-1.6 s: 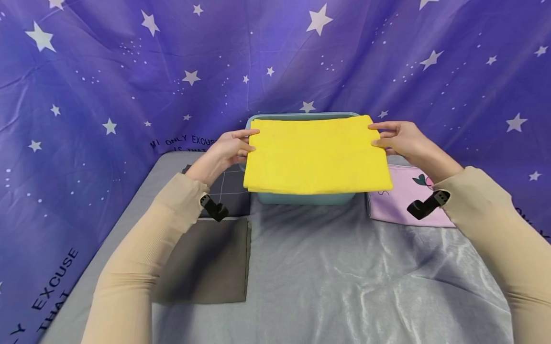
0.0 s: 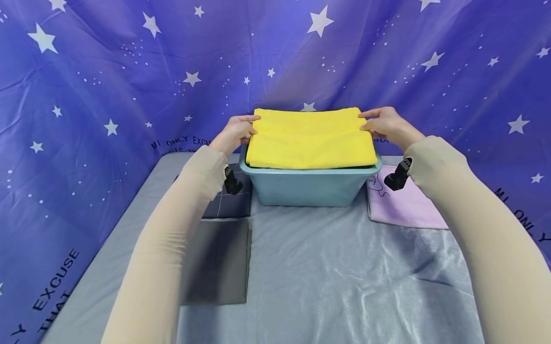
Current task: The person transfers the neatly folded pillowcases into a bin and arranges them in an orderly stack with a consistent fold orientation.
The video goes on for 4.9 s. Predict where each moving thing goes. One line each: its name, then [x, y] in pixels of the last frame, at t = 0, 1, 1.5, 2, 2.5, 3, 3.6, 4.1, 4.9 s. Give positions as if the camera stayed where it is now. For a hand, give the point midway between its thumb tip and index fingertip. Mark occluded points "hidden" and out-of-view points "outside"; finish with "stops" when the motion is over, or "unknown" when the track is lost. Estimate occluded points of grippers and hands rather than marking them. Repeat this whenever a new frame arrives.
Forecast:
folded yellow pillowcase: [310, 139] [311, 142] [310, 143] [309, 145] [305, 160] stops
left hand: [261, 124] [262, 127] [262, 127] [262, 127] [265, 126] [280, 134] [286, 142] [299, 155] [314, 172]
right hand: [365, 121] [365, 125] [363, 125] [363, 126] [367, 123] [373, 131] [387, 138] [397, 148] [411, 166]

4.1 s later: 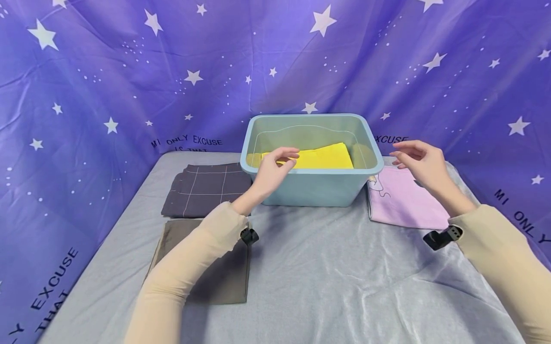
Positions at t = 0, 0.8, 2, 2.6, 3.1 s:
left hand: [301, 155] [316, 172] [358, 205] [371, 213] [380, 216]
right hand: [399, 149] [412, 166] [436, 185] [447, 193] [453, 197]

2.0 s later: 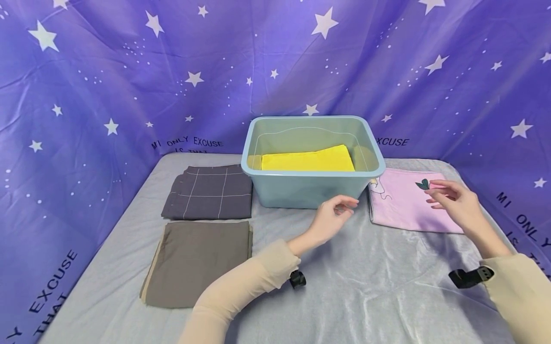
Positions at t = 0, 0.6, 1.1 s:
left hand: [360, 207] [373, 216] [382, 219]
right hand: [438, 188] [449, 195] [456, 200]

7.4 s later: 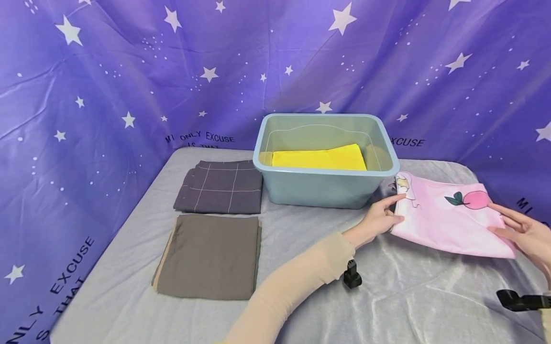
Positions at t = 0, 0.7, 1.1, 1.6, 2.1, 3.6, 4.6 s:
folded pink pillowcase with peach print: [449, 215] [463, 212] [470, 206] [466, 194] [447, 183] [391, 157] [363, 147]
left hand: [411, 207] [425, 200] [432, 195] [428, 184] [409, 176] [347, 157] [318, 146]
right hand: [497, 215] [518, 218] [521, 211] [521, 203] [503, 188] [444, 156] [413, 143]

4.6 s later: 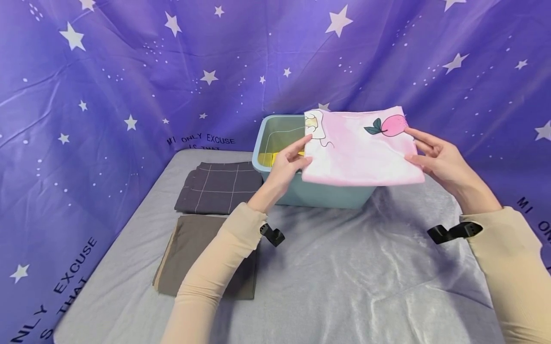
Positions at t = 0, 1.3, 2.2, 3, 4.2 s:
folded pink pillowcase with peach print: [360, 147] [337, 137] [327, 142] [326, 143] [318, 160]
left hand: [315, 147] [297, 134] [290, 136] [289, 138] [275, 141]
right hand: [410, 143] [382, 132] [373, 136] [370, 137] [364, 146]

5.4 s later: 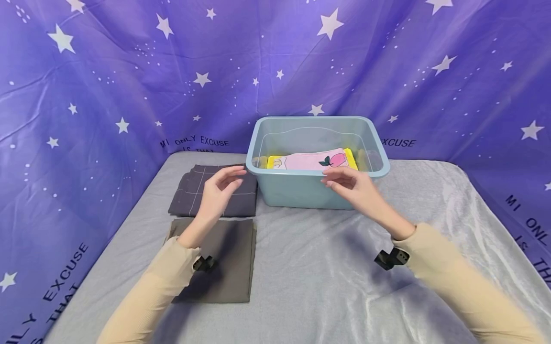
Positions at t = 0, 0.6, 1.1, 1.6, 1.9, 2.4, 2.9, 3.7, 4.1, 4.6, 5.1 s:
left hand: [245, 173] [222, 191] [209, 202] [195, 214] [186, 220] [176, 229] [172, 235] [173, 240] stops
right hand: [330, 179] [305, 200] [289, 210] [277, 220] [273, 225] [265, 234] [261, 236] [255, 239] [252, 242] [248, 246] [249, 246]

